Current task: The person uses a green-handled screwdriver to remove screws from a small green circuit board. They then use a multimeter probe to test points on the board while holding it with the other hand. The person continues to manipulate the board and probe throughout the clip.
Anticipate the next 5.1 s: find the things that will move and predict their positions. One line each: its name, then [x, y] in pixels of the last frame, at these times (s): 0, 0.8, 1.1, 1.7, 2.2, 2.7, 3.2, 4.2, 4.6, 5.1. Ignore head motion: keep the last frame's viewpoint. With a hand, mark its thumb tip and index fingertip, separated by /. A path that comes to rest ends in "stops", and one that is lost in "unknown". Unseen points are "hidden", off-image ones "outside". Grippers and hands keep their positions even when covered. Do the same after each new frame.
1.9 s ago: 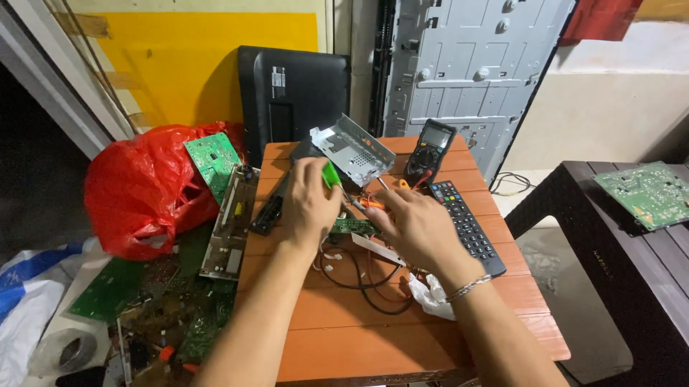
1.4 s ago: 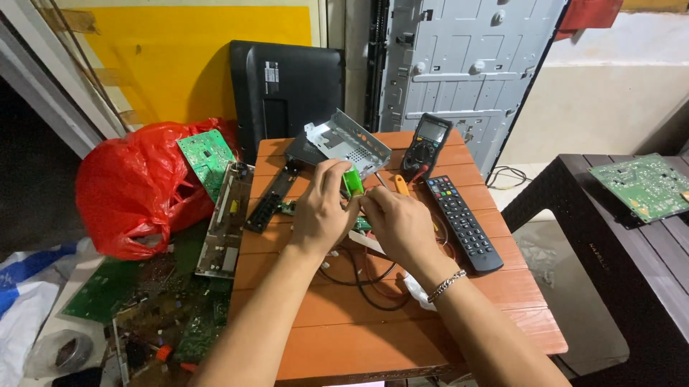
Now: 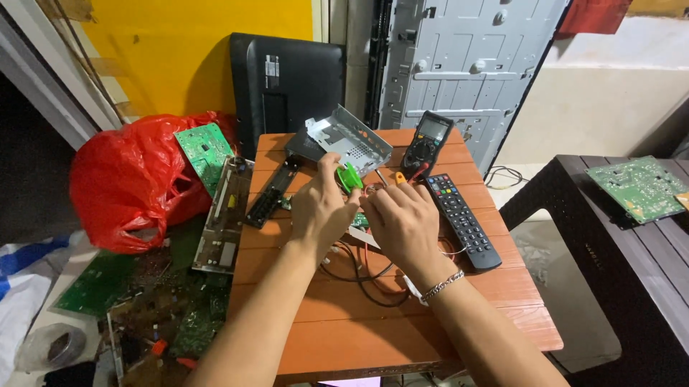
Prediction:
green solder wire spool: [349, 178] [351, 178] [352, 179] [350, 180] [353, 180] [362, 210] [348, 188] [339, 184] [360, 212] [341, 187]
left hand: [354, 191]/[341, 161] [357, 185]/[348, 163] [357, 186]/[350, 165] [356, 197]/[347, 177] [353, 165]/[359, 177] [361, 187]/[371, 209] [333, 167]/[347, 195] [327, 165]/[335, 187] [357, 188]/[353, 219] [327, 165]/[337, 197]
right hand: [370, 196]/[377, 212] [365, 202]/[379, 208] [362, 202]/[376, 207] [365, 198]/[374, 202] [368, 195]/[368, 194] [372, 196]/[376, 192] [360, 214]/[361, 215] [351, 223]/[353, 227] [372, 207]/[371, 204] [355, 215]/[355, 218]

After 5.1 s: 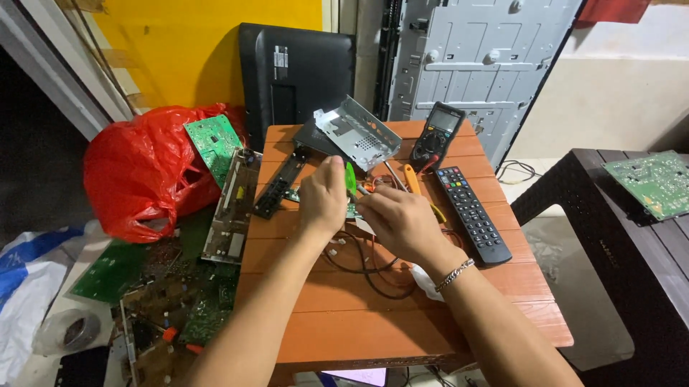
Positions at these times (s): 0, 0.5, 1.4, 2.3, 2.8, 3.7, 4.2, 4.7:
green solder wire spool: [350, 178] [366, 204] [332, 178] [329, 164] stops
narrow green circuit board: [351, 211] [351, 211] [351, 211] [351, 211] [367, 185] [359, 141] [375, 141] [376, 140]
slim metal probe tool: [366, 227] [366, 227] hidden [386, 169] [371, 171] [432, 154] [426, 138] [421, 126]
left hand: [336, 157]/[346, 189] [367, 179]/[362, 212] [350, 177]/[326, 175] [344, 186]/[341, 190] [348, 190]/[348, 188] [347, 154]/[353, 149] [360, 163]/[372, 171] [361, 164]/[371, 167]
right hand: [363, 207]/[363, 210] [372, 201]/[374, 199] [377, 229]/[390, 227] [385, 190]/[389, 183] [390, 193]/[393, 185] [413, 147]/[405, 138] [401, 164]/[395, 159] [386, 168]/[383, 164]

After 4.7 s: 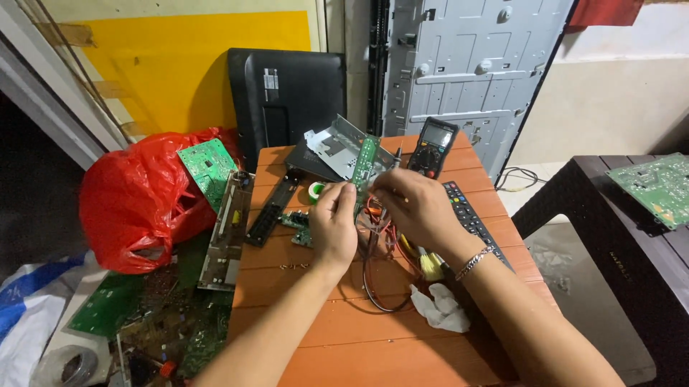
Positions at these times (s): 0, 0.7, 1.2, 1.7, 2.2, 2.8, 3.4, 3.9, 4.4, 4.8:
right hand: [376, 193]/[373, 188] [378, 190]/[372, 191] [377, 191]/[374, 188] [373, 194]/[371, 196] [374, 198]/[369, 201] [375, 196]/[379, 201] [372, 204]/[374, 209] [370, 203]/[374, 211] [374, 202]/[377, 211] [377, 189]/[385, 195]

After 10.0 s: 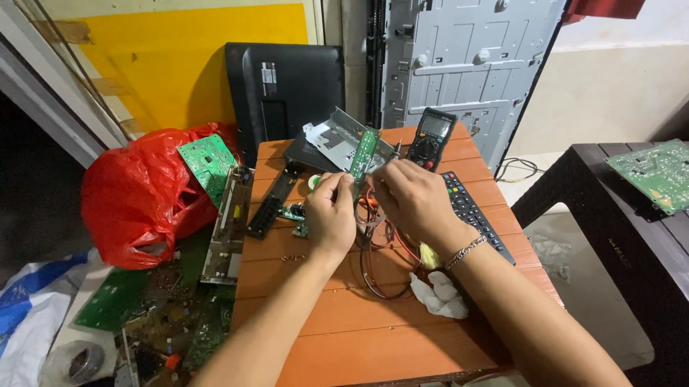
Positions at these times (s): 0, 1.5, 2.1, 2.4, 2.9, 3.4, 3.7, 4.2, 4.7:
right hand: [376, 179]/[379, 184] [373, 184]/[374, 188] [367, 191]/[365, 190] [370, 187]/[367, 177] [368, 189]/[366, 186] [365, 192]/[365, 189] [364, 192]/[364, 190] [367, 190]/[370, 191] [367, 192]/[372, 193]

